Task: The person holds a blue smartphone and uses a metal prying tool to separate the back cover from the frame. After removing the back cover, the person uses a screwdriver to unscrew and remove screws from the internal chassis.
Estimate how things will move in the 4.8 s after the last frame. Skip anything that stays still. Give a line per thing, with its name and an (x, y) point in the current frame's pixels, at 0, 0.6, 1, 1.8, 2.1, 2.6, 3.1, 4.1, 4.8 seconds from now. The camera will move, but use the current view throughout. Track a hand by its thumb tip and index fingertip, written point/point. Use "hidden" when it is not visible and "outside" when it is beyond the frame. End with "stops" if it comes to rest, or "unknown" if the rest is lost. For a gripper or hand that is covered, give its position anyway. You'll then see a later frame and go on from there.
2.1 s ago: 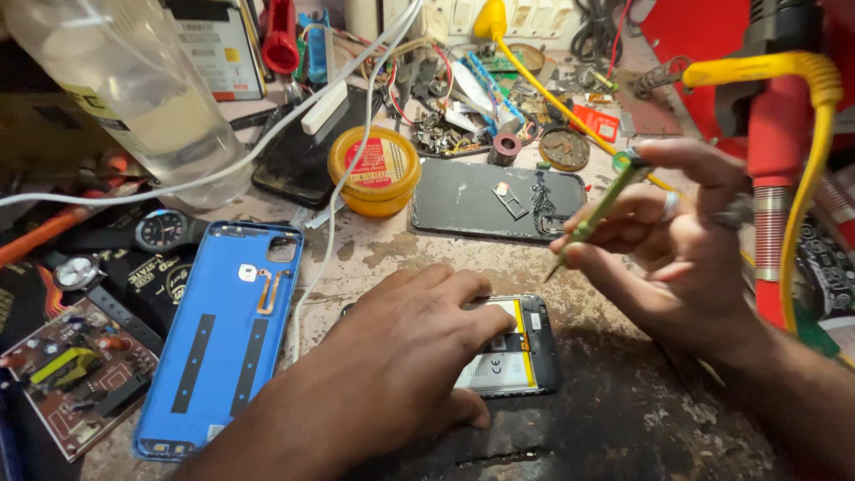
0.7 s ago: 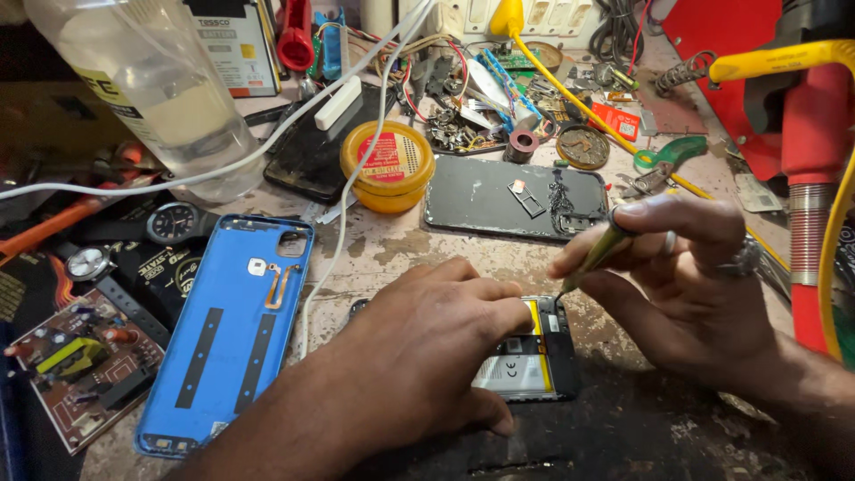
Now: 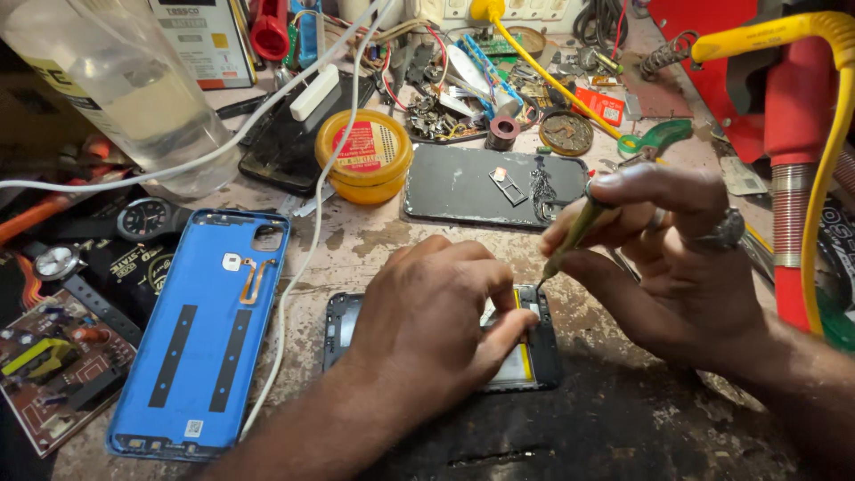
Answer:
green precision screwdriver: (573, 234) (574, 240) (599, 229) (592, 236) (589, 234) (583, 251) (652, 210) (701, 229) (631, 268)
left hand: (530, 325)/(496, 320) (543, 327)/(539, 288) (543, 329)/(541, 281) (545, 336)/(539, 290) (544, 335)/(537, 290) (547, 339)/(541, 296) (559, 305)/(548, 310) (587, 297)/(583, 284) (549, 443)/(536, 341)
right hand: (566, 271)/(605, 181) (573, 308)/(615, 206) (591, 265)/(657, 180) (587, 271)/(644, 187) (583, 271)/(639, 185) (572, 303)/(625, 205) (637, 238)/(722, 142) (678, 258)/(764, 149) (622, 303)/(692, 211)

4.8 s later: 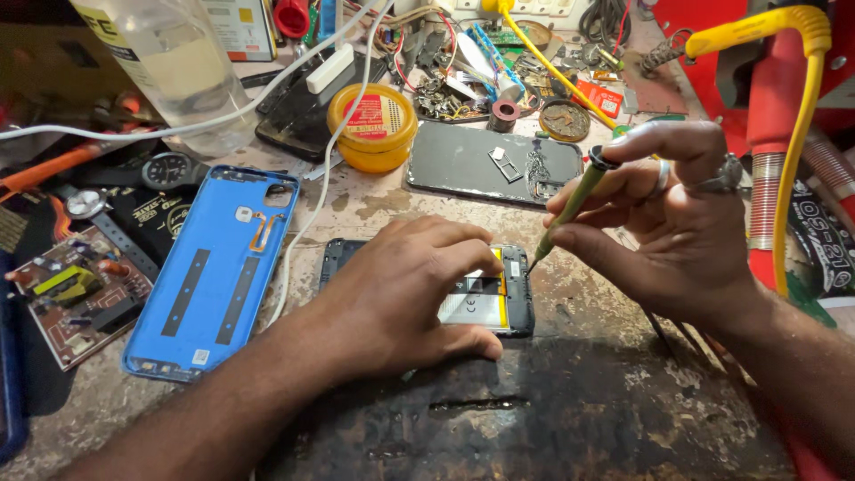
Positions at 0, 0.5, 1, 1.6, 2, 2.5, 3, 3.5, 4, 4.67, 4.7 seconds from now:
green precision screwdriver: (570, 208) (544, 233) (547, 230) (530, 223) (546, 216) (535, 220) (521, 232) (512, 234) (512, 234) (531, 219) (531, 222)
left hand: (492, 359)/(489, 273) (480, 360)/(474, 275) (483, 363)/(472, 279) (477, 362)/(466, 279) (476, 363)/(467, 282) (465, 345)/(455, 264) (465, 346)/(453, 263) stops
right hand: (563, 242)/(618, 157) (545, 268)/(571, 197) (536, 253)/(572, 179) (530, 270)/(561, 182) (532, 249)/(579, 159) (528, 260)/(568, 179) (509, 281)/(547, 199) (508, 280)/(540, 200) (490, 274)/(535, 185) (522, 260)/(554, 177) (529, 261)/(560, 177)

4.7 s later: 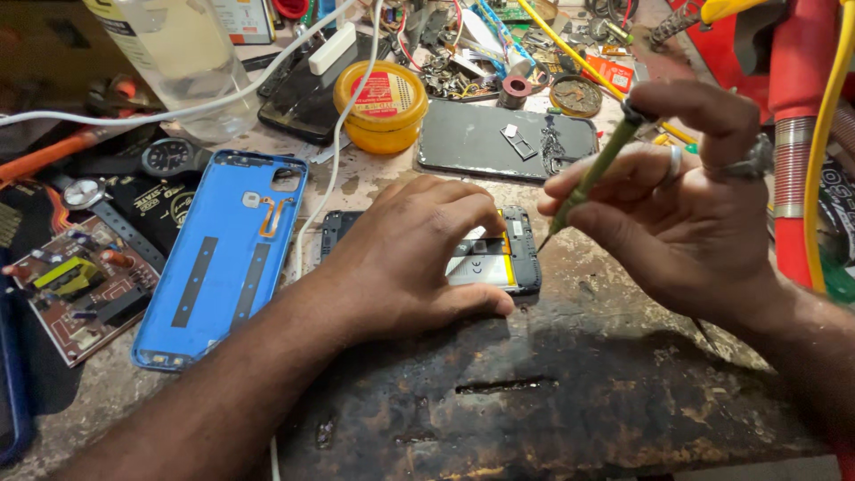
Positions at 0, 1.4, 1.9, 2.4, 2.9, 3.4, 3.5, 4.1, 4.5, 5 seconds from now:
green precision screwdriver: (589, 179) (571, 220) (561, 226) (565, 228) (592, 190) (643, 149) (640, 147) (602, 157) (565, 221) (565, 224)
tiny black screw: hidden hidden hidden hidden (523, 265) hidden hidden hidden (220, 269) (220, 269)
left hand: (512, 319)/(493, 235) (506, 312)/(491, 230) (502, 316)/(487, 235) (503, 316)/(486, 235) (520, 302)/(496, 216) (430, 177)/(412, 158) (268, 173)/(249, 153) (305, 162)/(288, 145) (503, 322)/(509, 272) (494, 313)/(498, 286)
right hand: (584, 224)/(628, 125) (561, 254)/(590, 169) (555, 268)/(589, 180) (549, 267)/(590, 162) (578, 222)/(635, 119) (604, 168)/(606, 149) (609, 177)/(607, 168) (580, 182)/(647, 98) (554, 262)/(604, 156) (544, 263)/(609, 153)

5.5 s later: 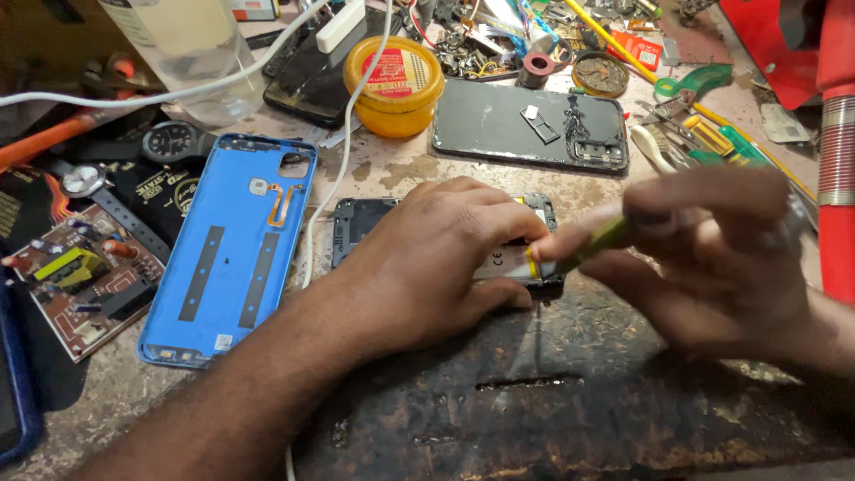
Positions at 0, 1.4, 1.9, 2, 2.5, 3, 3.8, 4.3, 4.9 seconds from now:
green precision screwdriver: (604, 238) (582, 226) (578, 231) (589, 227) (604, 212) (603, 215) (594, 243) (586, 238) (627, 195)
left hand: (523, 305)/(536, 243) (513, 306)/(513, 240) (517, 309)/(535, 270) (515, 309)/(536, 274) (535, 316)/(545, 274) (529, 316)/(541, 254) (522, 315)/(521, 275) (518, 312)/(539, 280) (536, 300)/(526, 278)
right hand: (587, 280)/(640, 193) (569, 283)/(620, 158) (556, 302)/(615, 162) (577, 266)/(620, 163) (593, 252)/(660, 131) (595, 256)/(654, 135) (576, 282)/(615, 172) (575, 306)/(617, 186) (613, 228)/(678, 110)

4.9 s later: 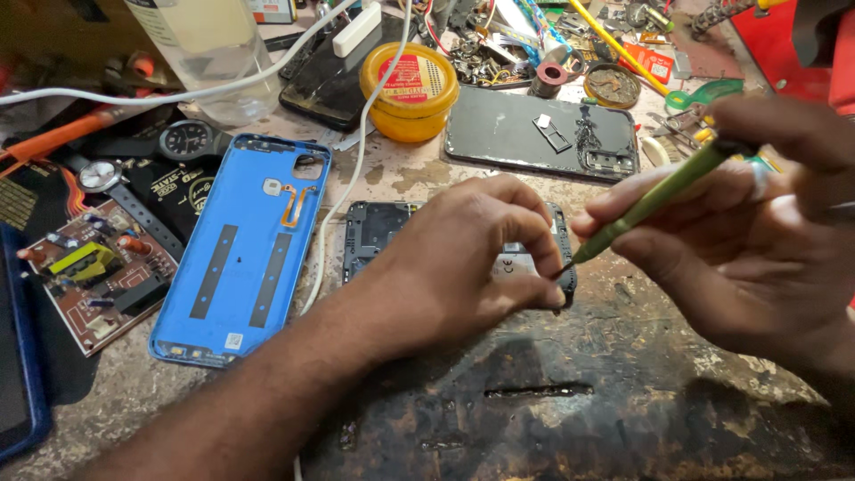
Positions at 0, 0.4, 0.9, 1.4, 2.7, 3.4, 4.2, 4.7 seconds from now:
green precision screwdriver: (647, 204) (623, 189) (604, 192) (589, 196) (599, 209) (621, 192) (627, 188) (624, 197)
tiny black screw: (554, 277) (471, 275) (361, 273) (246, 270) stops
left hand: (549, 308)/(539, 286) (263, 195)/(257, 193) (246, 249)/(237, 252) (551, 299)/(546, 216) (537, 323)/(532, 260) (546, 322)/(534, 254) (249, 227)/(234, 231) (267, 226)/(258, 226)
right hand: (631, 238)/(703, 120) (610, 219)/(684, 105) (583, 232)/(650, 115) (586, 225)/(629, 123) (593, 243)/(631, 138) (616, 225)/(681, 103) (614, 227)/(674, 109) (612, 233)/(668, 120)

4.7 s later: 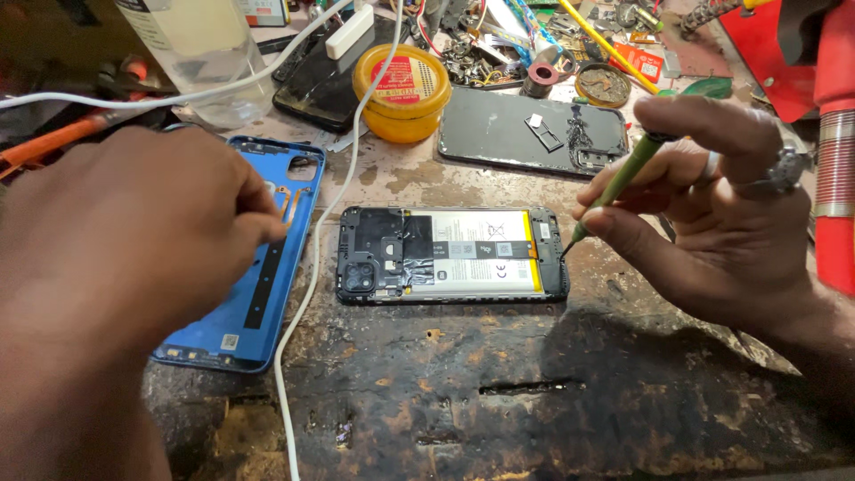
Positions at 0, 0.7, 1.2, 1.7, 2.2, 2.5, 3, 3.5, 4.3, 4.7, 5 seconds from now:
green precision screwdriver: (611, 194) (674, 156) (618, 161) (618, 168) (667, 148) (683, 134) (642, 158) (627, 135) (602, 145) (597, 147) (588, 144)
left hand: (264, 226)/(254, 227) (560, 263)/(549, 247) (236, 230)/(233, 242) (259, 225)/(233, 235) (558, 274)/(536, 234) (485, 201)/(478, 187) (245, 254)/(247, 237) (473, 207)/(453, 158) (497, 240)/(489, 213) (498, 248)/(481, 225) (533, 299)/(512, 247)
right hand: (601, 229)/(651, 119) (637, 190)/(759, 64) (601, 197)/(665, 92) (603, 205)/(665, 96) (635, 185)/(740, 41) (621, 185)/(726, 57) (618, 188)/(708, 74) (609, 167)/(692, 61) (586, 172)/(652, 70) (585, 181)/(640, 78) (579, 173)/(627, 63)

